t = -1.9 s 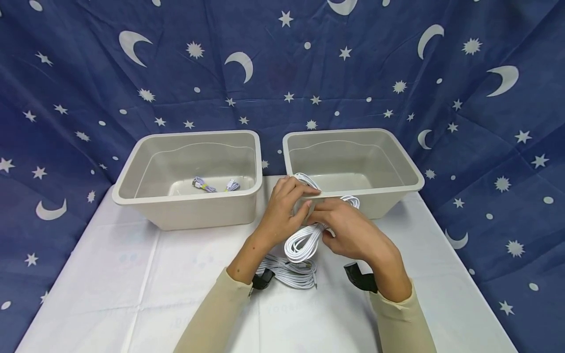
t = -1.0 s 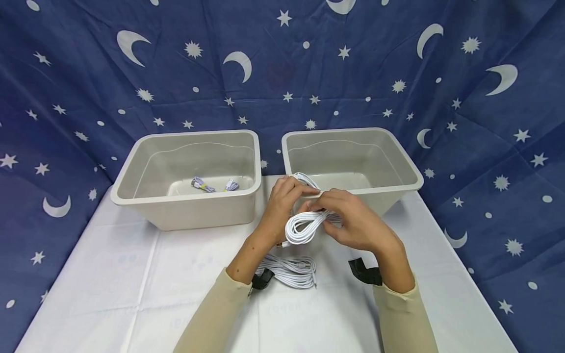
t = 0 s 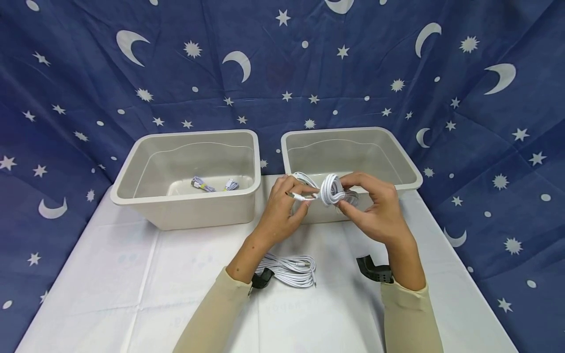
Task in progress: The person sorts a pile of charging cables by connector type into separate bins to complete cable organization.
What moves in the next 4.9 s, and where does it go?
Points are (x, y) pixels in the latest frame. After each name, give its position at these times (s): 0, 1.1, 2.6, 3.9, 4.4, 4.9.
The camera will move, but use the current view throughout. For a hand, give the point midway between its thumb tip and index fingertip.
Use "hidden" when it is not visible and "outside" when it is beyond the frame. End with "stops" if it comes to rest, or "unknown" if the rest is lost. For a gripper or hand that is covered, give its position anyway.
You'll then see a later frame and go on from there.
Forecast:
right hand: (336, 194) (341, 181) (324, 205) (298, 238) (294, 240) (290, 247)

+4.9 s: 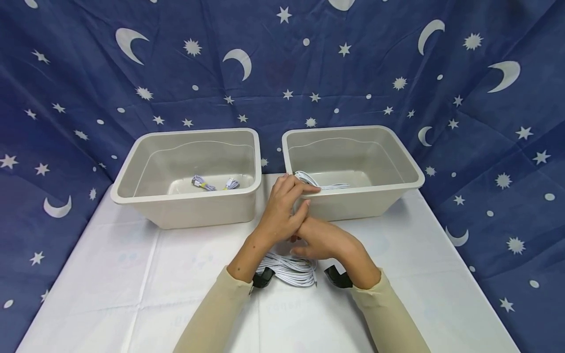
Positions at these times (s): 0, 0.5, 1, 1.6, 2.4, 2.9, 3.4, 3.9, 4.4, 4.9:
coiled white charging cable: (285, 263) (285, 263) (285, 263) (285, 263) (279, 262) (281, 260) (289, 255) (301, 249) (303, 250) (309, 223)
right hand: (290, 246) (287, 251) (282, 260) (279, 264) (272, 263) (285, 257) (304, 255) (315, 248) (308, 249) (304, 226)

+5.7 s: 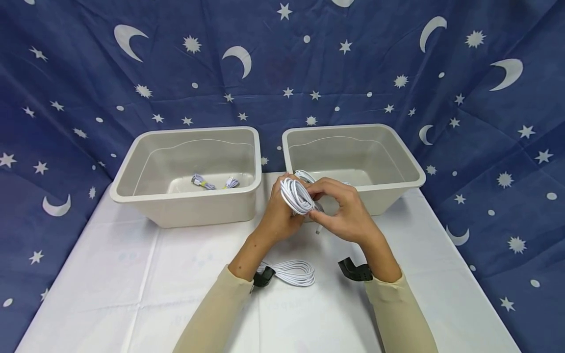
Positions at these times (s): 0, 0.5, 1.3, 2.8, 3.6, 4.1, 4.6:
coiled white charging cable: (305, 198) (313, 189) (348, 173) (346, 175) (334, 178) (335, 182) (338, 183)
right hand: (306, 205) (312, 198) (337, 174) (336, 170) (328, 180) stops

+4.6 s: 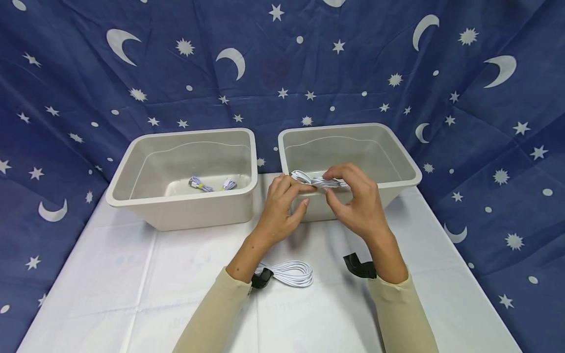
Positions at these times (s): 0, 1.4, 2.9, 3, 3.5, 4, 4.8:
coiled white charging cable: (284, 274) (284, 274) (284, 274) (284, 274) (270, 271) (271, 271) (290, 273)
right hand: (325, 183) (309, 219) (287, 280) (286, 278) (277, 266) (287, 276) (313, 260)

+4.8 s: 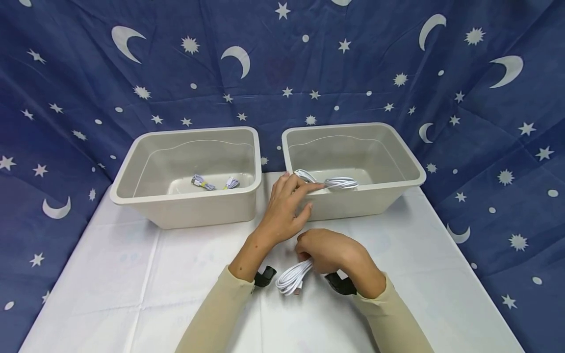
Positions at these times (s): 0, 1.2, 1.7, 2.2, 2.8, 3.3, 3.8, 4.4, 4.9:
coiled white charging cable: (300, 273) (300, 246) (307, 225) (323, 203) (326, 188) (329, 178) (329, 175) (336, 178) (336, 178)
right hand: (317, 259) (304, 235) (310, 215) (322, 200) (331, 187) (342, 177) (344, 169) (345, 169) (348, 174)

